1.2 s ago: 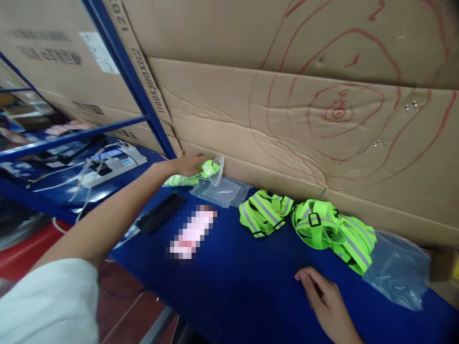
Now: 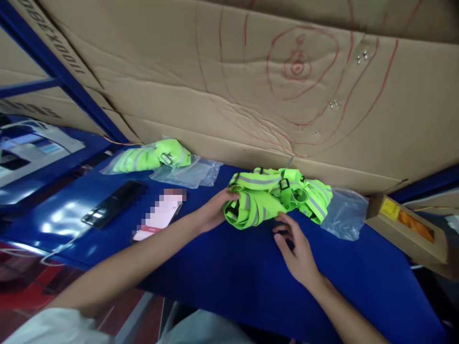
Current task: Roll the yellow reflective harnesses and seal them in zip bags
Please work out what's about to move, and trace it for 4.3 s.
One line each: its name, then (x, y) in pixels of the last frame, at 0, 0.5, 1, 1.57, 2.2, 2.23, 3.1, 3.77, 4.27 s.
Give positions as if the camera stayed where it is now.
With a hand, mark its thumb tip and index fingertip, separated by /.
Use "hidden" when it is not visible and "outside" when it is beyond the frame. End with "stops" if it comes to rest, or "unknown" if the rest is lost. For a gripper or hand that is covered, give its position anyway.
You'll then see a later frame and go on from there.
yellow reflective harness: (252, 200) (261, 219) (259, 214) (234, 198) (237, 200) (242, 201) (242, 206) (240, 211) (237, 211)
left hand: (244, 195)/(252, 186) (255, 221)/(268, 218) (264, 219)/(267, 220) (239, 190)/(248, 189) unknown
right hand: (276, 235)/(277, 216) (280, 233)/(294, 206) (257, 259)/(255, 236) (255, 269)/(255, 248) (253, 273)/(259, 248) (252, 274)/(259, 248) (259, 273)/(264, 238) (268, 244)/(272, 219) (273, 245)/(270, 220)

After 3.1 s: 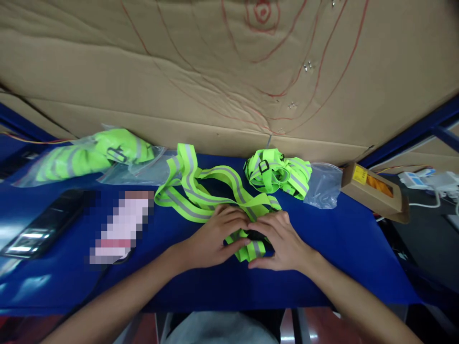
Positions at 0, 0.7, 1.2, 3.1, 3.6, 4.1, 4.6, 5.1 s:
yellow reflective harness: (215, 199) (216, 201) (214, 198) (242, 243) (241, 228) (239, 218) (251, 212) (260, 205)
left hand: (250, 242)/(252, 235) (244, 218)/(246, 213) (247, 225)/(247, 217) (130, 178)/(135, 143) (261, 176)/(255, 172) (260, 179)/(267, 153) (260, 150)/(265, 144) (284, 193)/(282, 171)
right hand: (248, 262)/(250, 225) (256, 230)/(256, 205) (260, 230)/(254, 206) (360, 170)/(357, 150) (285, 164)/(269, 130) (258, 188)/(258, 140) (288, 158)/(261, 170) (293, 169)/(279, 162)

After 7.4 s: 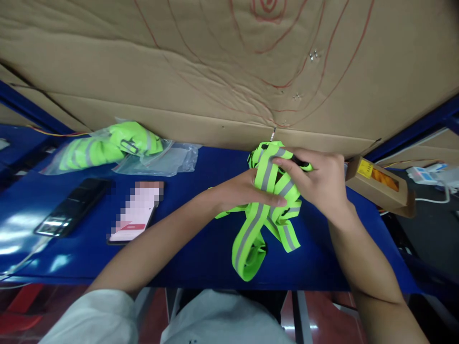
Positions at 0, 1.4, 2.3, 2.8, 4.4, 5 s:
yellow reflective harness: (269, 196) (266, 199) (266, 201) (280, 190) (266, 191) (276, 183)
left hand: (291, 205)/(290, 185) (291, 203)/(293, 180) (281, 209)/(275, 202) (293, 224)/(298, 223) (282, 208)/(290, 205) (275, 221)/(290, 210)
right hand: (272, 160)/(276, 163) (275, 169)/(275, 161) (256, 190)/(254, 162) (289, 158)/(289, 172) (260, 188)/(260, 167) (277, 163)/(277, 165)

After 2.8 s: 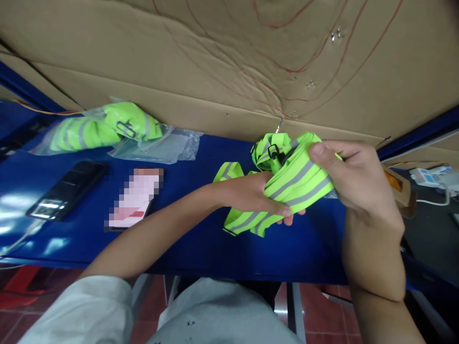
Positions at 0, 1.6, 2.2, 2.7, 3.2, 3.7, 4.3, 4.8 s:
yellow reflective harness: (288, 183) (272, 183) (284, 176) (283, 176) (273, 184) (270, 188) (286, 173) (288, 180)
left hand: (301, 219)/(304, 218) (290, 203)/(297, 200) (281, 215)/(296, 204) (284, 210)/(296, 202) (285, 213)/(290, 204) (288, 183)/(289, 189) (295, 206)/(304, 190) (283, 217)/(288, 208)
right hand: (304, 149)/(299, 165) (267, 180)/(267, 158) (288, 154)/(286, 157) (289, 143)/(289, 139) (258, 183)/(262, 165) (270, 174)/(268, 154) (275, 164)/(283, 143) (283, 158)/(286, 167)

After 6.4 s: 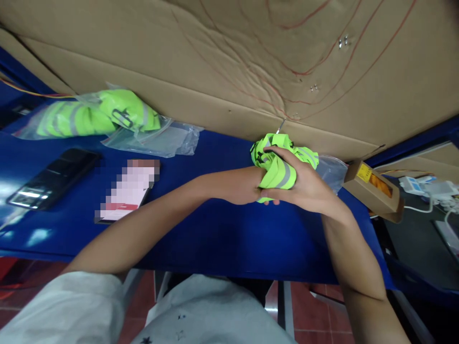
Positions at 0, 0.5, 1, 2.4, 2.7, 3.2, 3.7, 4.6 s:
yellow reflective harness: (276, 176) (297, 169) (310, 147) (305, 152) (316, 154) (302, 176) (292, 183) (273, 194)
clear zip bag: (156, 140) (156, 140) (156, 140) (156, 140) (165, 141) (231, 196) (223, 195) (220, 194)
left hand: (282, 201)/(282, 208) (298, 195)/(280, 194) (293, 152)/(278, 128) (251, 148)/(258, 118) (168, 152)/(170, 148) (201, 212)/(210, 218) (236, 217)/(239, 202) (258, 215)/(260, 170)
right hand: (260, 197)/(260, 152) (291, 168)/(275, 153) (300, 146)/(305, 120) (285, 154)/(316, 121) (297, 157)/(323, 131) (289, 178)/(310, 157) unknown

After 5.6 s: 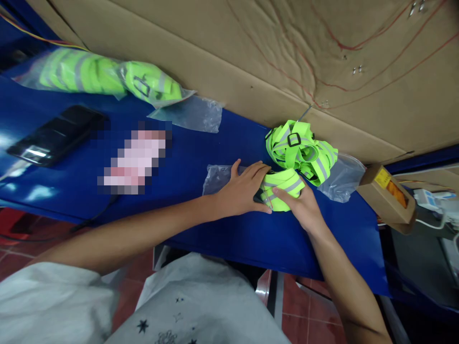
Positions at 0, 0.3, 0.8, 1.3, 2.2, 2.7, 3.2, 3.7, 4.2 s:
yellow reflective harness: (282, 189) (283, 193) (279, 193) (280, 206) (271, 200) (267, 167) (265, 171) (268, 173) (270, 194)
clear zip bag: (226, 182) (223, 186) (222, 215) (221, 234) (234, 216) (264, 201) (261, 200) (267, 204) (249, 219)
left hand: (271, 212)/(271, 169) (271, 218)/(286, 165) (268, 204)/(259, 181) (274, 216)/(258, 201) (279, 211)/(281, 179) (272, 160)/(268, 154) (274, 169)/(268, 155) (276, 178)/(259, 155) (281, 209)/(275, 177)
right hand: (272, 188)/(277, 178) (273, 201)/(274, 183) (270, 206)/(272, 179) (273, 210)/(269, 199) (275, 194)/(277, 180) (277, 199)/(282, 186) (286, 196)/(284, 197) (292, 189)/(297, 182) (265, 209)/(283, 171)

